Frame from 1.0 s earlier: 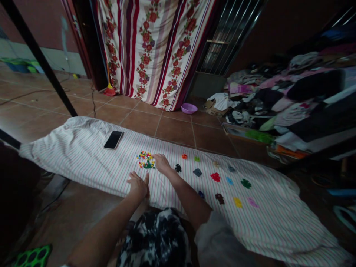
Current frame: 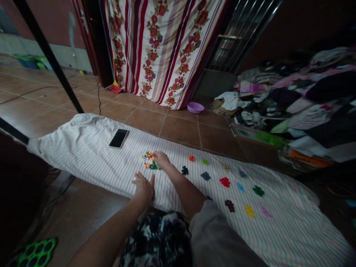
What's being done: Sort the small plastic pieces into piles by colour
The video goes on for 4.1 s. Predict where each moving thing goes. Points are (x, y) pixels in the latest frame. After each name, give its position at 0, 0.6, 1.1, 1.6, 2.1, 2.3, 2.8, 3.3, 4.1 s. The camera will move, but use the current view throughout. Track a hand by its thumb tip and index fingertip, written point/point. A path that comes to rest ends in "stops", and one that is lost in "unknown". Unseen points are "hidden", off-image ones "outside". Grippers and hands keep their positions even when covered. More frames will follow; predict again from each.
small red plastic piece: hidden (153, 158) (155, 158) (163, 159) (181, 167) (199, 170) (232, 187) stops
left hand: (154, 199)/(153, 174) (154, 199)/(153, 175) (154, 198)/(153, 175) (153, 197)/(152, 175) (149, 193)/(152, 175) stops
right hand: (156, 157)/(152, 156) (155, 160)/(152, 158) (155, 159)/(154, 157) (163, 161)/(161, 158) (181, 169)/(179, 166) (199, 173)/(196, 169) (235, 189)/(231, 186) unknown

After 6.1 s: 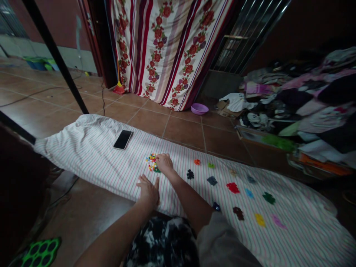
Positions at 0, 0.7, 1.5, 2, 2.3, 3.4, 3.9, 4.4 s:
small red plastic piece: hidden hidden (159, 162) (180, 167) (208, 176) (240, 192) stops
left hand: (158, 203)/(157, 178) (159, 204)/(157, 178) (158, 203)/(157, 178) (155, 194)/(156, 178) (156, 197)/(156, 178) unknown
right hand: (157, 158)/(155, 160) (157, 158)/(154, 159) (160, 164)/(159, 161) (181, 171)/(180, 169) (209, 179)/(207, 176) (244, 195)/(238, 190) (241, 192)/(236, 189) (240, 192)/(236, 188)

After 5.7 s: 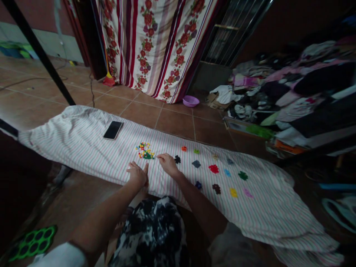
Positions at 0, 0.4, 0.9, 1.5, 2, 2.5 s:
small red plastic piece: hidden hidden hidden (145, 147) (149, 149) (156, 159)
right hand: (161, 159)/(156, 158) (155, 156)/(150, 155) (146, 149)/(144, 149) (143, 148)/(144, 148) (149, 146)/(148, 150) (158, 155)/(157, 159)

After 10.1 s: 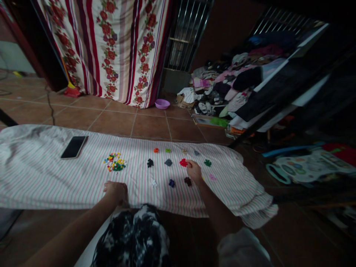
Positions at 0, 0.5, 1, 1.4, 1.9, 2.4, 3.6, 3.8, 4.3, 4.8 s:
right hand: (187, 165)/(184, 162) (192, 167)/(188, 163) (190, 166)/(188, 162) (173, 162)/(171, 159) (149, 177)/(144, 176) (124, 191)/(119, 194) (118, 166)/(116, 165) (116, 166)/(116, 165) (116, 164)/(117, 164) (121, 165)/(121, 166)

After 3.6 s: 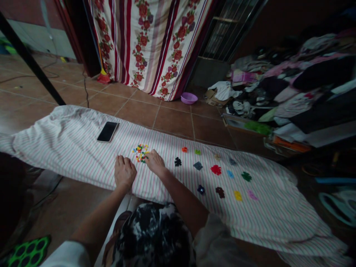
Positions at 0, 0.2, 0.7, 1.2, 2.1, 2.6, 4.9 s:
small red plastic piece: hidden hidden (145, 155) (149, 158) (164, 171) (185, 168) (221, 170)
right hand: (146, 159)/(144, 157) (144, 159)/(143, 157) (144, 157)/(144, 156) (150, 159)/(149, 160) (162, 173)/(164, 172) (183, 170)/(184, 167) (223, 174)/(219, 169)

